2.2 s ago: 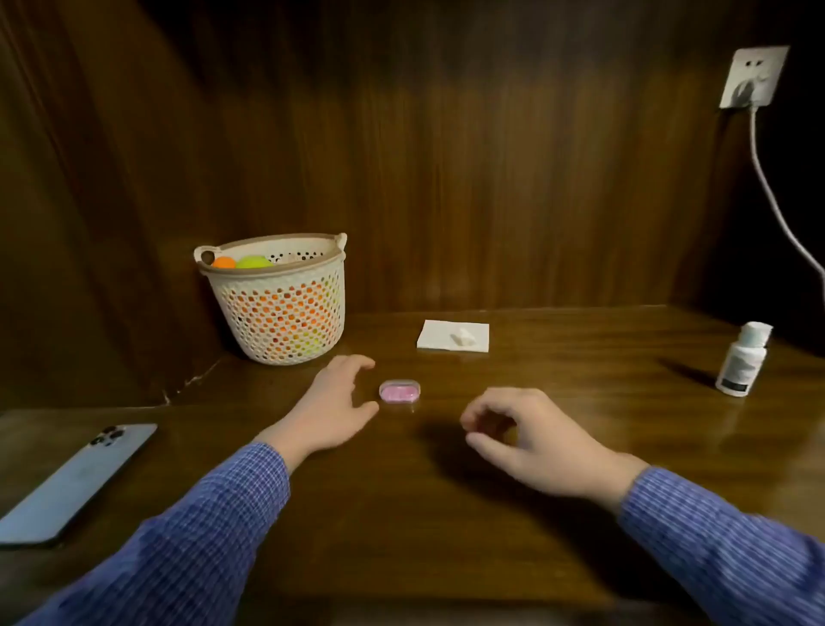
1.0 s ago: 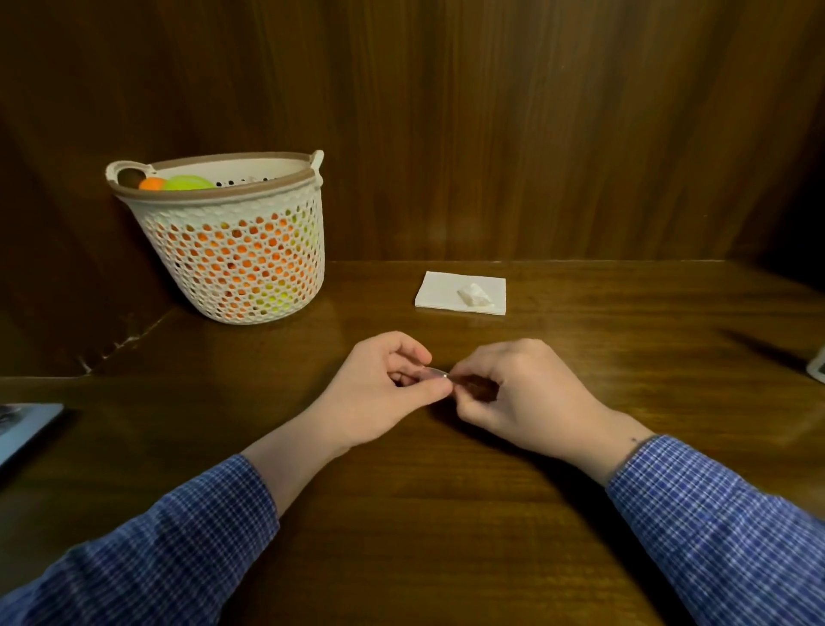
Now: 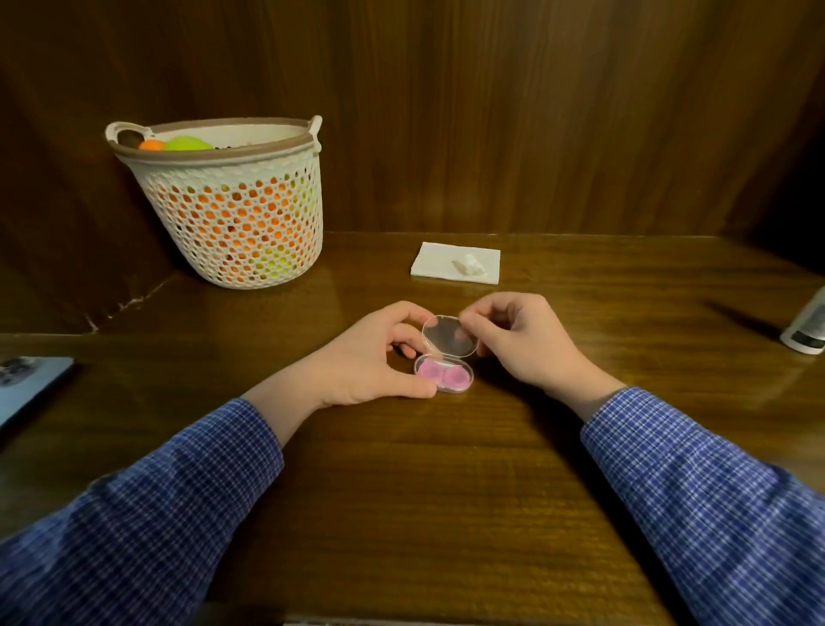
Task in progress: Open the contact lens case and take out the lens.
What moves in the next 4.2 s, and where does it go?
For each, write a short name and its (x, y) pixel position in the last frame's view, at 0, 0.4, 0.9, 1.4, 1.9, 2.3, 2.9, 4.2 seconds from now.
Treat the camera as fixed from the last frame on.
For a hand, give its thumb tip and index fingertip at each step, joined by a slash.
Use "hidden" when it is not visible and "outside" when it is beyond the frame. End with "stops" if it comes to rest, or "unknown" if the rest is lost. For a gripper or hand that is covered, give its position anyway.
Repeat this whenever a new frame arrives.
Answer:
clear plastic hinged outer box: (445, 368) (434, 348) (433, 349) (432, 351) (402, 342) (393, 332) (367, 315) (366, 315)
clear two-well contact lens case: (443, 377) (435, 361) (433, 360) (433, 350) (448, 346) (447, 349) (465, 356) (479, 376)
pink lens case cap: (456, 378) (451, 370) (444, 360) (445, 351) (460, 348) (459, 351) (476, 357) (489, 371)
pink lens case cap: (431, 372) (423, 357) (422, 356) (423, 344) (439, 342) (438, 343) (453, 353) hidden
left hand: (435, 389)/(439, 324) (431, 376)/(424, 305) (434, 378)/(425, 303) (430, 372)/(427, 321) (393, 350)/(402, 337) (389, 329)/(395, 330) (366, 315)/(367, 305) (476, 379)/(484, 368)
right hand: (464, 313)/(457, 326) (435, 353)/(444, 354) (437, 360)/(444, 358) (442, 347)/(446, 340) (456, 346)/(459, 337) (456, 347)/(457, 340) (475, 355)/(475, 343) (479, 381)/(481, 373)

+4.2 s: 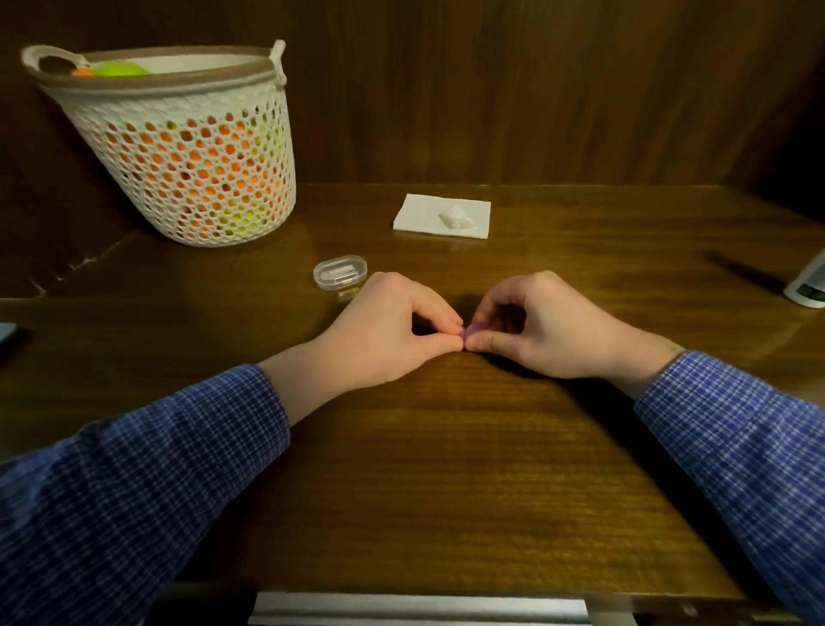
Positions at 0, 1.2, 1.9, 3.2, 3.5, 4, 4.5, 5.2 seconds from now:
right hand: (463, 341)/(466, 333) (466, 337)/(463, 302) (476, 339)/(459, 295) (472, 340)/(462, 295) (468, 343)/(462, 295) (471, 341)/(462, 300) stops

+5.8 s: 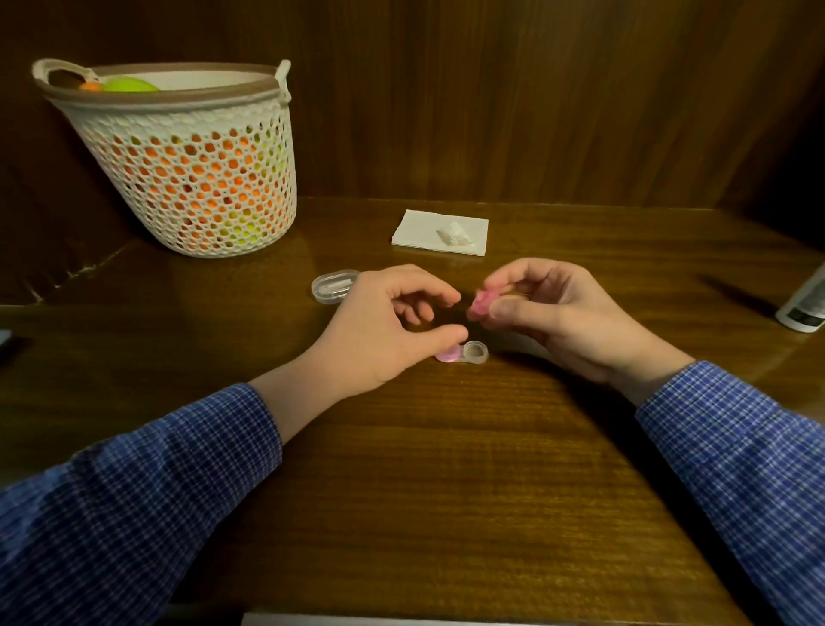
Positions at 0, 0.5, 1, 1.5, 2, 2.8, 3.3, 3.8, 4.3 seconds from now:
pink lens case cap: (485, 302) (468, 306) (422, 295) (422, 302) stops
pink lens case cap: (447, 354) (447, 354) (447, 354) (447, 354) (447, 351) (453, 348) (460, 348) (467, 355) (470, 356)
left hand: (455, 332)/(459, 296) (466, 316)/(470, 264) (430, 297)/(431, 254) (428, 305)/(429, 264) (435, 370)/(447, 289) (439, 344)/(444, 301) (471, 389)/(452, 289) (467, 378)/(447, 287) (459, 368)/(455, 307)
right hand: (497, 313)/(482, 289) (483, 314)/(470, 265) (473, 357)/(469, 292) (468, 364)/(460, 299) (447, 361)/(452, 299) (478, 316)/(465, 318) (477, 360)/(454, 311) (467, 364)/(454, 317) (457, 364)/(465, 352)

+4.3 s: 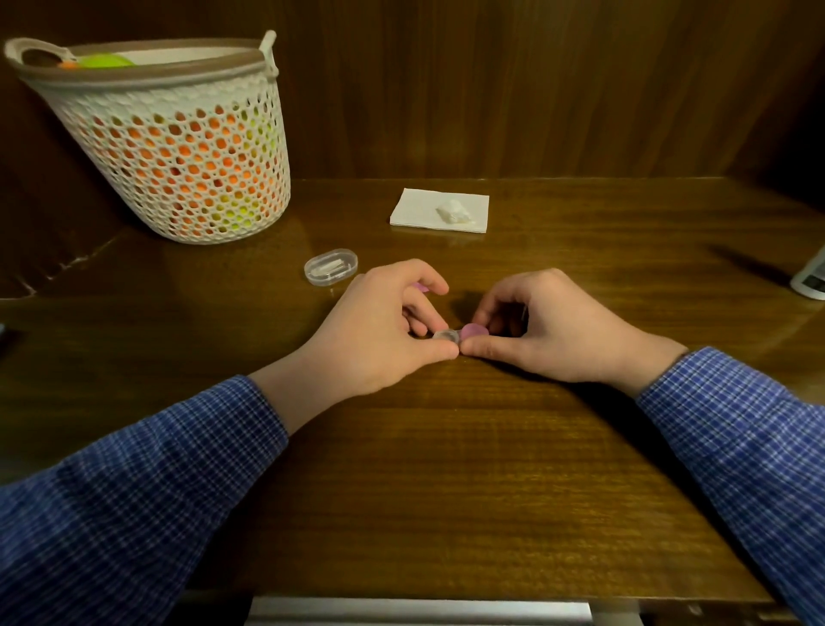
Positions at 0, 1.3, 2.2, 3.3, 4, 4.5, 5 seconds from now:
left hand: (462, 347)/(456, 285) (455, 353)/(457, 307) stops
right hand: (460, 343)/(468, 331) (469, 351)/(454, 300) (471, 352)/(460, 302) (466, 357)/(458, 303) (467, 352)/(468, 317) (473, 352)/(466, 325) (478, 329)/(460, 293)

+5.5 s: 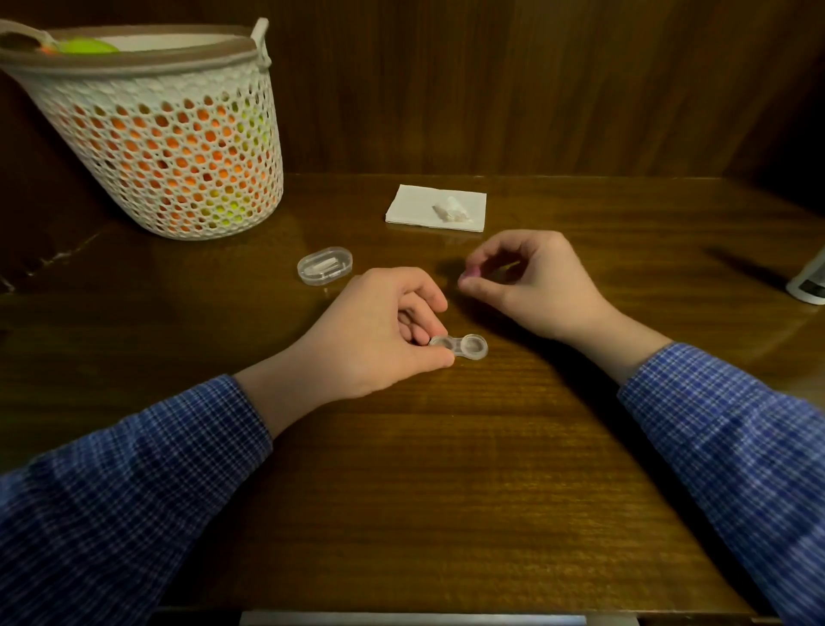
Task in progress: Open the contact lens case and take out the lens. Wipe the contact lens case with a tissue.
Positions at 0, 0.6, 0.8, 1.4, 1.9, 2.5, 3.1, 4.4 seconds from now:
clear two-well contact lens case: (459, 346) (458, 346) (455, 345) (453, 337) (206, 382) hidden hidden outside
pink lens case cap: (470, 275) (449, 280) stops
left hand: (453, 357)/(454, 309) (453, 356)/(451, 308) (452, 359)/(452, 308) (446, 351)/(447, 300) (206, 458)/(148, 317) unknown
right hand: (461, 281)/(467, 269) (452, 265)/(462, 237) (466, 355)/(460, 311) (470, 350)/(451, 285) (220, 407)/(204, 258) unknown

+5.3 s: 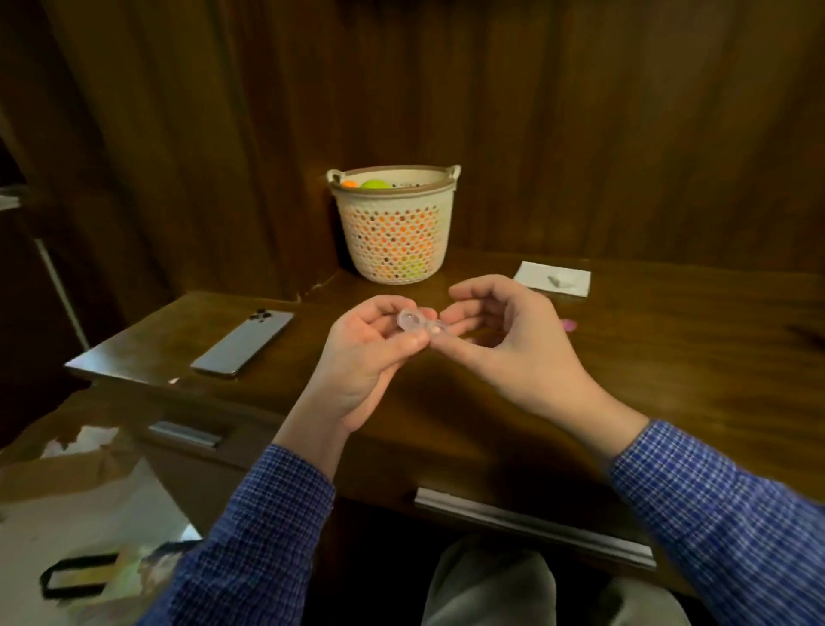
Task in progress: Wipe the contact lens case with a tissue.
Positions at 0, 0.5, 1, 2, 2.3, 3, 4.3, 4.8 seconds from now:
clear two-well contact lens case: (421, 324) (530, 348) (548, 357) (548, 353) (548, 352) (545, 348) (548, 347) (552, 330)
small folded white tissue: (562, 280) (562, 280) (562, 280) (558, 280) (576, 271) (574, 346) (571, 357) (572, 342)
left hand: (423, 337)/(418, 310) (528, 356)/(527, 317) (542, 364)/(551, 332) (543, 359)/(556, 326) (542, 358)/(555, 326) (536, 357)/(555, 324) (542, 354)/(555, 323) (548, 341)/(560, 314)
right hand: (427, 338)/(448, 294) (539, 356)/(543, 318) (551, 365)/(551, 329) (556, 277)/(568, 280) (572, 274)/(573, 271) (573, 345)/(570, 352) (550, 354)/(561, 355) (554, 340)/(563, 347)

